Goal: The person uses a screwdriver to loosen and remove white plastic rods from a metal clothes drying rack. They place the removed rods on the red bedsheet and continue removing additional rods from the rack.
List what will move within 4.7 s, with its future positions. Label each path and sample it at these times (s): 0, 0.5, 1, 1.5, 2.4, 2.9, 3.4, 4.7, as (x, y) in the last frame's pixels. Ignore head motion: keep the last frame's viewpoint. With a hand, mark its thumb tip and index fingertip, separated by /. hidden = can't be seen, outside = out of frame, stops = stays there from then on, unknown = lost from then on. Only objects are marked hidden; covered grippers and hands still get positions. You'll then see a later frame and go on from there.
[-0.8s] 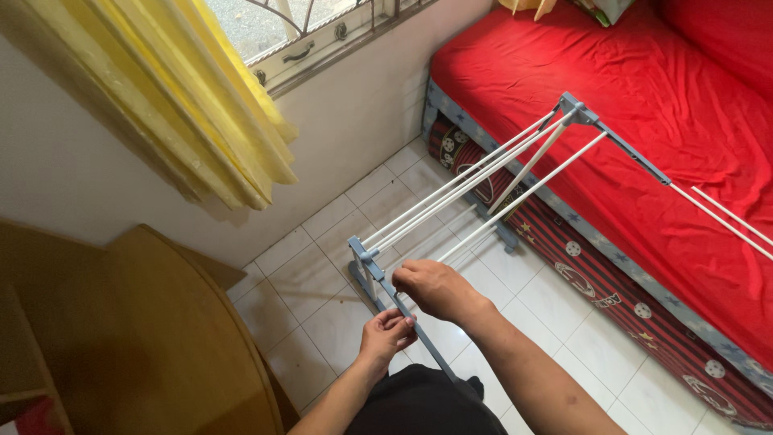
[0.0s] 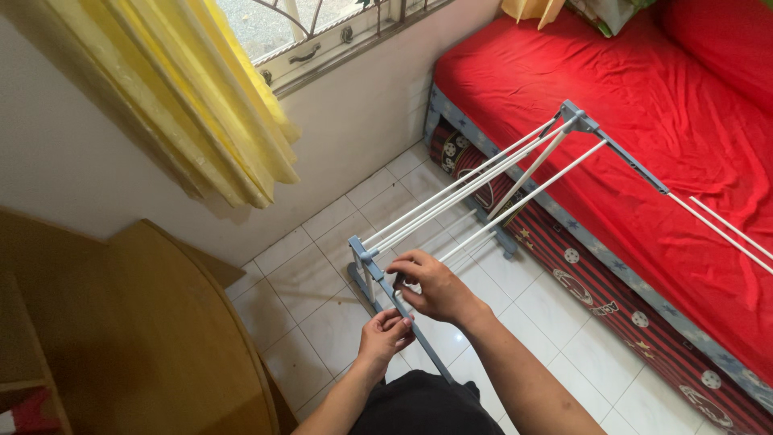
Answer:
left hand: (406, 319)/(406, 312) (405, 320)/(403, 312) (403, 320)/(401, 310) (403, 319)/(401, 309) (404, 320)/(402, 311) (380, 307)/(400, 309) (367, 305)/(400, 308) (361, 306)/(399, 311)
right hand: (401, 288)/(388, 271) (396, 288)/(387, 270) (390, 287)/(387, 270) (392, 283)/(389, 270) (391, 280)/(388, 260) (398, 277)/(386, 255) (395, 277)/(384, 266) (395, 284)/(384, 270)

